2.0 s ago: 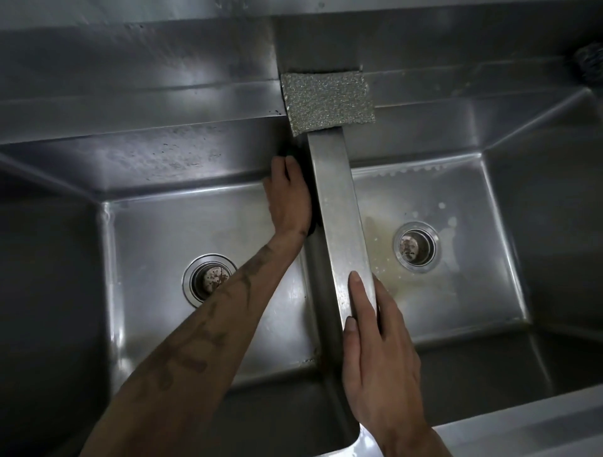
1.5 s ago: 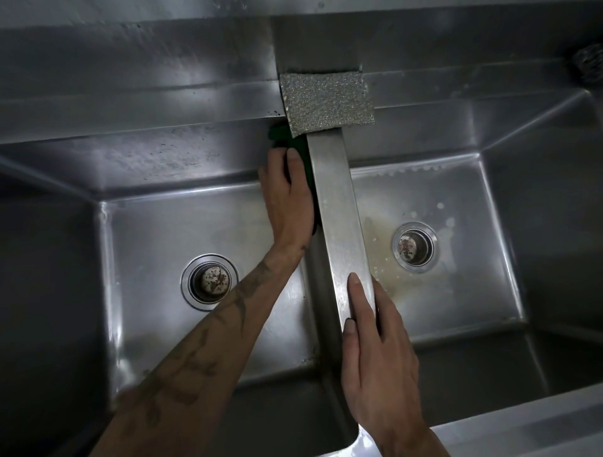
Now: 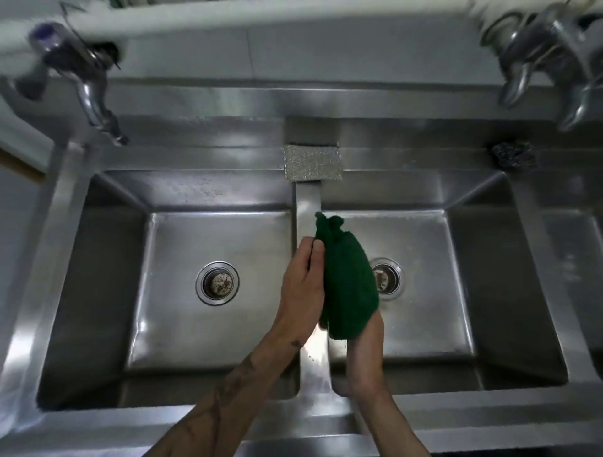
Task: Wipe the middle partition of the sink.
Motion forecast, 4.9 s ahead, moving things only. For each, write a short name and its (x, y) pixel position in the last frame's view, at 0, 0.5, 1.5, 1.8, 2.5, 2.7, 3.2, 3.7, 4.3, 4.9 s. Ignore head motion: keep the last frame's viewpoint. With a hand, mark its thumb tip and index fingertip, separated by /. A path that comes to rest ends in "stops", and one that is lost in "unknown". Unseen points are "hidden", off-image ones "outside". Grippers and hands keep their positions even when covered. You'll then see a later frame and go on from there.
green cleaning cloth: (347, 278) (394, 264) (338, 239) (345, 233) (355, 234) (360, 233) (353, 238) (350, 246) (347, 256) (351, 251)
left hand: (321, 242)/(333, 259) (369, 236)/(379, 248) (327, 239)/(314, 214) stops
right hand: (351, 291)/(343, 275) (418, 254)/(406, 247) (334, 247)/(328, 227) (337, 240)/(339, 220) (342, 235)/(348, 220) (340, 230)/(350, 216) (337, 238)/(343, 222) (336, 247)/(338, 231) (338, 264)/(332, 248) (339, 255)/(338, 238)

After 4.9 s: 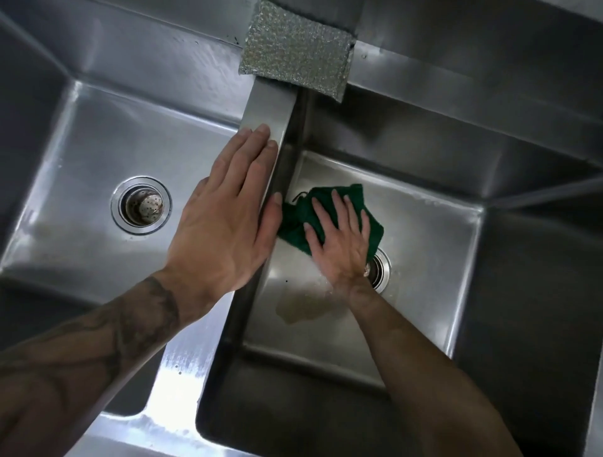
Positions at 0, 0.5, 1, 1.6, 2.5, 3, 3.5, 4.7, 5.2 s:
green cleaning cloth: (331, 222) (331, 222) (329, 225) (312, 262) (303, 278) (294, 312) (298, 311) (362, 335) (366, 337)
left hand: (275, 190)/(262, 142) (275, 190)/(262, 142) (272, 191)/(262, 145) (236, 282)/(231, 229) (238, 282)/(230, 230) (238, 281)/(230, 229) (238, 281)/(228, 229) (248, 293)/(234, 238) (245, 291)/(233, 237)
right hand: (311, 223)/(320, 199) (311, 222)/(322, 197) (310, 223)/(319, 199) (286, 264)/(294, 237) (283, 285)/(283, 258) (273, 327)/(262, 301) (280, 330)/(266, 305) (347, 351)/(333, 324) (351, 352)/(339, 324)

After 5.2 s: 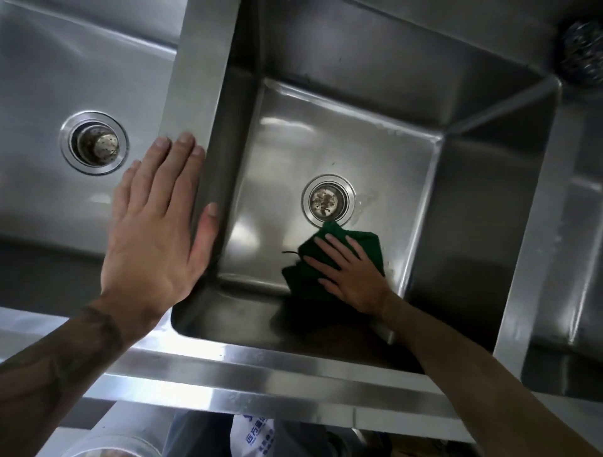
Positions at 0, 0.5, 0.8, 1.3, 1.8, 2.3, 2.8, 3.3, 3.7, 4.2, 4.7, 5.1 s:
green cleaning cloth: (334, 261) (366, 258) (382, 230) (385, 200) (388, 173) (394, 161) (395, 188) (375, 243) (357, 175) (318, 142) (251, 91) (247, 73)
right hand: (321, 275)/(309, 251) (350, 271)/(348, 242) (367, 227)/(375, 205) (370, 193)/(384, 177) (376, 164)/(391, 149) (386, 146)/(404, 139) (383, 183)/(393, 165) (363, 243)/(369, 220) (336, 167)/(359, 152) (297, 131)/(320, 118) (259, 62)/(266, 59) (259, 49)/(263, 46)

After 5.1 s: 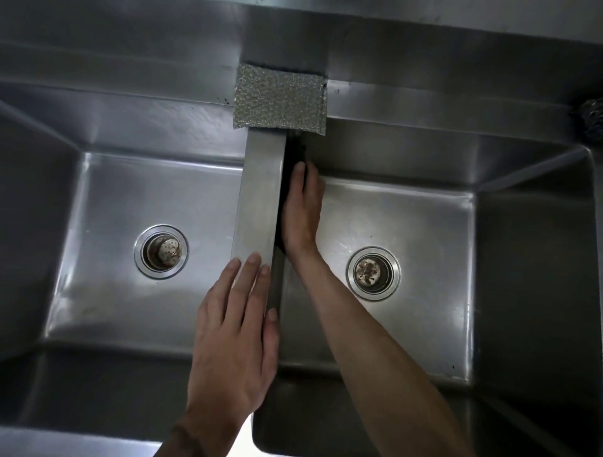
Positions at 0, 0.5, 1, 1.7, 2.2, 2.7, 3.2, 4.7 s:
green cleaning cloth: (289, 184) (288, 181) (286, 203) (281, 243) (278, 265) (276, 290) (276, 338) (335, 398)
left hand: (267, 308)/(261, 269) (269, 308)/(262, 268) (266, 309)/(260, 269) (264, 306)/(257, 269) (264, 306)/(257, 268) (264, 306)/(257, 267) (263, 304)/(258, 266) (284, 395)/(250, 348)
right hand: (299, 167)/(300, 159) (294, 178)/(301, 155) (292, 204)/(295, 183) (294, 237)/(294, 218) (290, 265)/(290, 241) (282, 301)/(282, 271) (268, 316)/(273, 289) (321, 391)/(305, 375)

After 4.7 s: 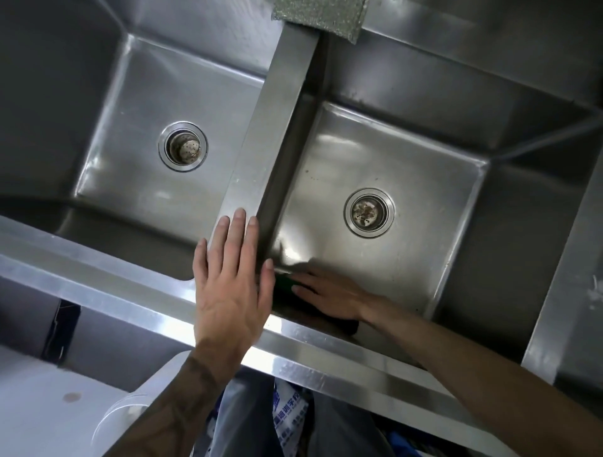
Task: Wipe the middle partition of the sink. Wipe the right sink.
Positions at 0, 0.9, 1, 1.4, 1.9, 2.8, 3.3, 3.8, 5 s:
green cleaning cloth: (306, 297) (332, 309) (339, 307) (344, 315) (358, 314) (385, 321) (398, 311) (418, 292) (508, 310)
left hand: (264, 262)/(245, 219) (268, 260)/(244, 216) (267, 258)/(243, 216) (269, 258)/(244, 216) (269, 258)/(244, 215) (270, 260)/(245, 218) (388, 299)/(371, 288) (421, 265)/(414, 262) (514, 287)/(513, 293)
right hand: (296, 287)/(286, 276) (329, 303)/(313, 290) (330, 297)/(316, 284) (340, 310)/(325, 299) (351, 305)/(337, 295) (375, 313)/(365, 305) (394, 291)/(381, 282) (475, 301)/(477, 272) (569, 325)/(592, 301)

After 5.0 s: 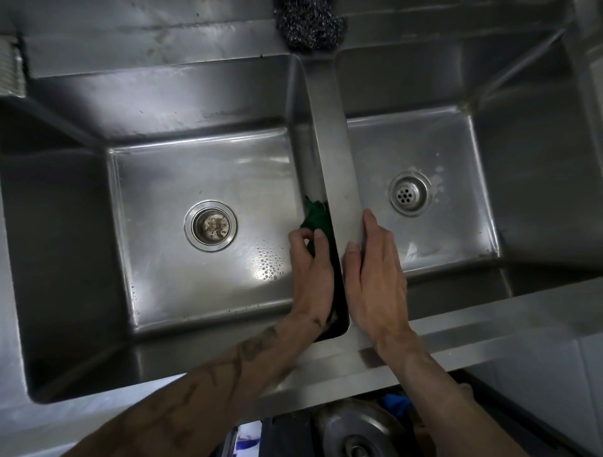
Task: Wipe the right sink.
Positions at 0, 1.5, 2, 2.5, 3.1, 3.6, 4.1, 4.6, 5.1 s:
green cleaning cloth: (325, 253) (317, 208) (312, 194) (310, 161) (304, 131) (306, 125) (311, 141) (326, 181) (421, 177)
left hand: (319, 230)/(322, 236) (306, 179)/(310, 186) (299, 166)/(303, 174) (296, 130)/(298, 139) (292, 101)/(294, 111) (293, 92)/(297, 102) (298, 109)/(304, 119) (311, 140)/(315, 154) (407, 133)/(410, 141)
right hand: (356, 242)/(369, 210) (354, 241)/(367, 211) (355, 241)/(367, 213) (356, 243)/(368, 214) (354, 244)/(365, 213) (356, 243)/(368, 216) (356, 243)/(367, 214) (357, 242)/(365, 213) (429, 171)/(410, 172)

